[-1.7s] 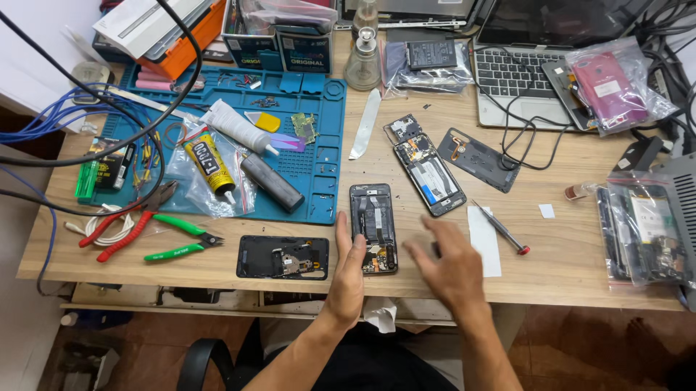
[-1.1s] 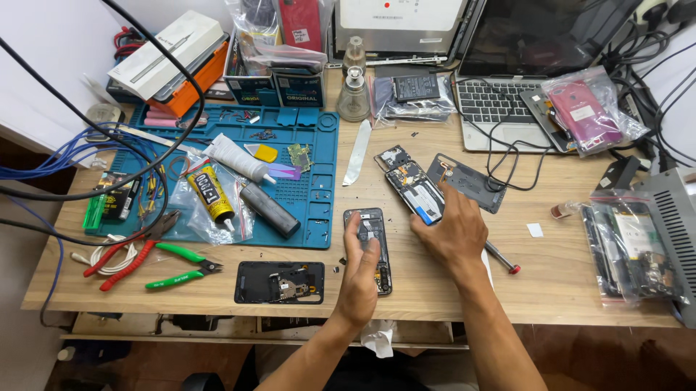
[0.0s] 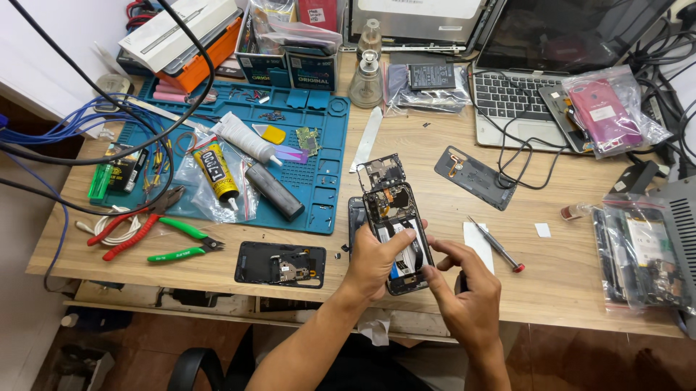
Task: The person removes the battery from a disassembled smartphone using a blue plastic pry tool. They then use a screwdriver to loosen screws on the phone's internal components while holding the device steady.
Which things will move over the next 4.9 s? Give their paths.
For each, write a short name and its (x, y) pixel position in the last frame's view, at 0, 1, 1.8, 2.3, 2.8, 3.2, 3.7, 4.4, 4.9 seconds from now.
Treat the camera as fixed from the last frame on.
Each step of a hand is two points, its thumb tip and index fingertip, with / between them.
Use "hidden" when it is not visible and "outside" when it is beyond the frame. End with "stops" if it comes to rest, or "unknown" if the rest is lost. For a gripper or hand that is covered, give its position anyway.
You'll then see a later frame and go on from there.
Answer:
disassembled smartphone with hanging inner cover: (398, 236) (387, 233) (381, 230) (383, 235) (384, 233) (385, 237) (387, 239) (387, 243) (392, 248)
white and blue phone battery: (405, 252) (392, 248) (388, 244) (388, 244) (387, 245) (396, 256) (396, 258) (396, 262) (399, 270)
blue pry tool with metal tip: (461, 282) (453, 262) hidden hidden (434, 267) (439, 261) (440, 261) (434, 269) (437, 266)
left hand: (414, 231)/(417, 217) (401, 229)/(407, 218) (401, 231)/(403, 218) (404, 238)/(406, 224) (405, 236)/(405, 224) (407, 233)/(401, 218) (411, 237)/(409, 225) (408, 239)/(407, 230) (410, 242)/(406, 224)
right hand: (426, 267)/(433, 242) (439, 254)/(437, 242) (420, 255)/(416, 245) (418, 255)/(418, 253) (421, 253)/(424, 254) (423, 256)/(425, 251) (424, 255)/(427, 250) (421, 255)/(423, 254) (424, 261)/(428, 257)

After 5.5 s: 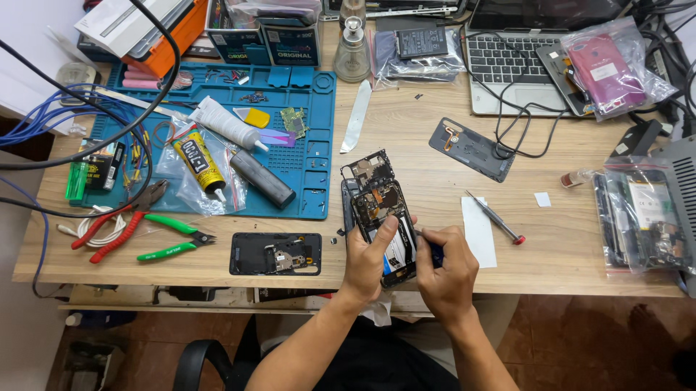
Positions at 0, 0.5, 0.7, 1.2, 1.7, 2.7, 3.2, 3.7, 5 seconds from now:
blue pry tool with metal tip: (435, 252) (436, 252) (445, 245) (443, 243) (445, 241) (433, 251) (431, 256) (445, 255) (465, 256)
left hand: (396, 216)/(411, 211) (413, 226)/(413, 215) (422, 232)/(415, 217) (419, 232)/(412, 215) (427, 239)/(416, 219) (409, 217)/(408, 228) (407, 233)/(411, 222) (417, 241)/(415, 226) (406, 221)/(407, 211)
right hand: (421, 234)/(424, 232) (421, 234)/(425, 237) (427, 234)/(430, 232) (426, 232)/(430, 230) (427, 235)/(432, 231) (422, 230)/(422, 228) (420, 237)/(422, 240) (427, 238)/(432, 240) (446, 245)/(459, 238)

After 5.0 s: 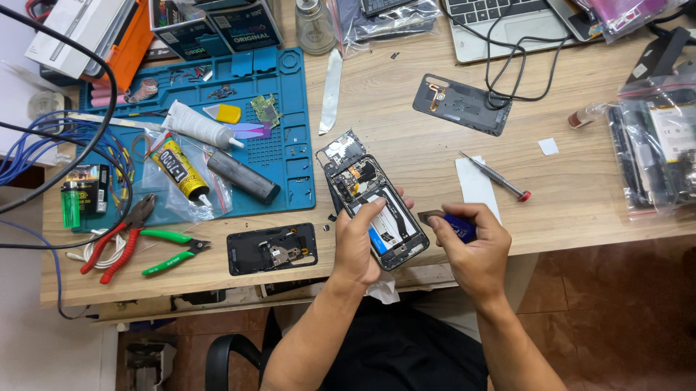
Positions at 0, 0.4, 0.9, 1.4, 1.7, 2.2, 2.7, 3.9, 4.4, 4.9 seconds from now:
blue pry tool with metal tip: (457, 226) (448, 239) (446, 237) (450, 231) (450, 231) (445, 240) (471, 239) (395, 258) (398, 258) hidden
left hand: (387, 200)/(389, 188) (385, 200)/(393, 190) (397, 206)/(390, 188) (402, 201)/(402, 194) (396, 200)/(398, 194) (398, 205)/(394, 191) (334, 192)/(383, 177) (334, 225)/(364, 185) (339, 231)/(371, 196) (342, 232)/(370, 194)
right hand: (435, 218)/(449, 208) (426, 223)/(434, 220) (423, 229)/(432, 227) (429, 229)/(436, 225) (429, 229)/(435, 225) (424, 228)/(434, 228) (456, 224)/(465, 224) (395, 272)/(394, 267) (394, 272)/(395, 268) (402, 263)/(403, 262)

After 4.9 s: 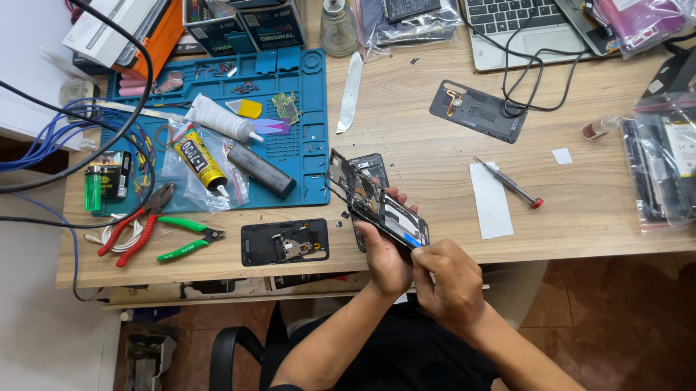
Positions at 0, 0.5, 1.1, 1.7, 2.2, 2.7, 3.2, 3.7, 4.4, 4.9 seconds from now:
disassembled smartphone with hanging inner cover: (386, 214) (380, 215) (384, 220) (388, 218) (412, 214) (426, 258) (438, 252) (433, 254) (433, 239) (428, 232)
white and blue phone battery: (400, 222) (395, 222) (398, 226) (402, 222) (428, 208) (433, 243) (440, 238) (437, 235) (434, 223) (423, 212)
blue pry tool with metal tip: hidden hidden (413, 252) (418, 247) (454, 231) (478, 237) (492, 223) (486, 231) (483, 226) (508, 237)
left hand: (357, 226)/(385, 192) (355, 234)/(369, 192) (361, 233)/(370, 193) (366, 227)/(373, 192) (321, 237)/(389, 182) (416, 240)/(416, 202) (413, 264)/(417, 192) (456, 257)/(419, 191) (461, 234)/(410, 182) (445, 219)/(396, 179)
right hand: (416, 258)/(417, 256) (413, 256)/(414, 256) (413, 268)/(410, 260) (414, 267)/(412, 255) (461, 227)/(455, 234) (473, 244)/(471, 249) (492, 247)/(485, 214) (472, 251)/(492, 200) (471, 226)/(472, 222) (492, 230)/(502, 228)

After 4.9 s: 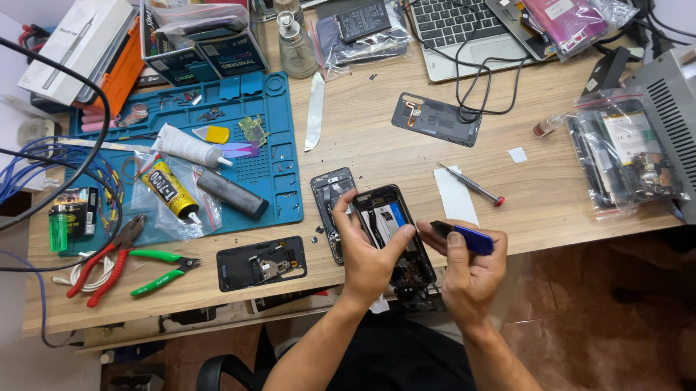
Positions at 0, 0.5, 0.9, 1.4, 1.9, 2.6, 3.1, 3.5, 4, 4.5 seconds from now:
disassembled smartphone with hanging inner cover: (395, 241) (390, 238) (391, 239) (393, 244) (394, 245) (399, 240) (388, 245) (364, 231) (362, 229) (363, 236)
white and blue phone battery: (388, 223) (386, 223) (388, 222) (389, 234) (390, 235) (394, 229) (384, 233) (359, 219) (355, 220) (353, 220)
blue pry tool with metal tip: (469, 239) (449, 242) (441, 247) (432, 249) (441, 241) (447, 233) (445, 239) (428, 214) (412, 215) (412, 215)
left hand: (410, 228)/(360, 193) (390, 231)/(353, 198) (396, 235)/(375, 204) (347, 226)/(398, 208) (346, 211)/(402, 211) (350, 205)/(408, 203) (360, 203)/(393, 190) (329, 193)/(358, 180) (300, 211)/(347, 177) (296, 204)/(348, 179)
right hand: (454, 235)/(463, 231) (434, 239)/(450, 241) (428, 241)/(444, 243) (422, 239)/(423, 238) (423, 238)/(427, 237) (423, 230)/(424, 228) (427, 235)/(425, 226) (416, 211)/(426, 201) (375, 248)/(391, 199) (391, 244)/(390, 226)

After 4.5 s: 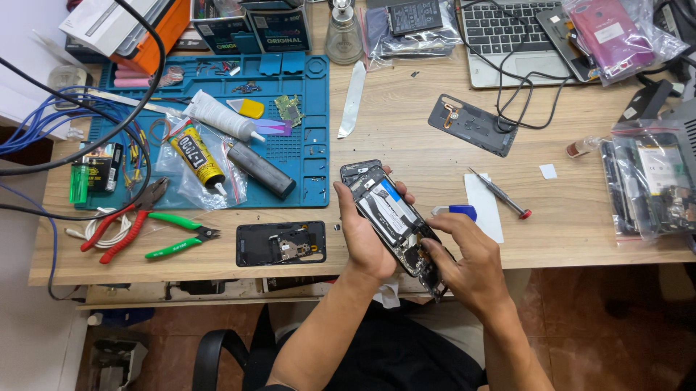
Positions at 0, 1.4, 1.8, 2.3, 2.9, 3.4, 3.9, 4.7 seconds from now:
disassembled smartphone with hanging inner cover: (397, 227) (408, 237) (415, 238) (414, 228) (408, 224) (403, 221) (366, 210) (348, 213)
white and blue phone battery: (388, 210) (409, 222) (415, 218) (418, 215) (415, 224) (426, 233) (469, 223) (463, 195)
left hand: (335, 186)/(388, 169) (401, 196)/(407, 186) (423, 230)/(417, 188) (423, 234)/(405, 180) (407, 248)/(398, 174) (386, 236)/(391, 171) (330, 201)/(358, 165) (301, 191)/(353, 170)
right hand: (425, 239)/(427, 221) (419, 243)/(420, 241) (437, 241)/(435, 237) (423, 246)/(465, 190) (415, 254)/(461, 191) (432, 262)/(476, 195) (480, 247)/(520, 193) (502, 205)/(461, 203)

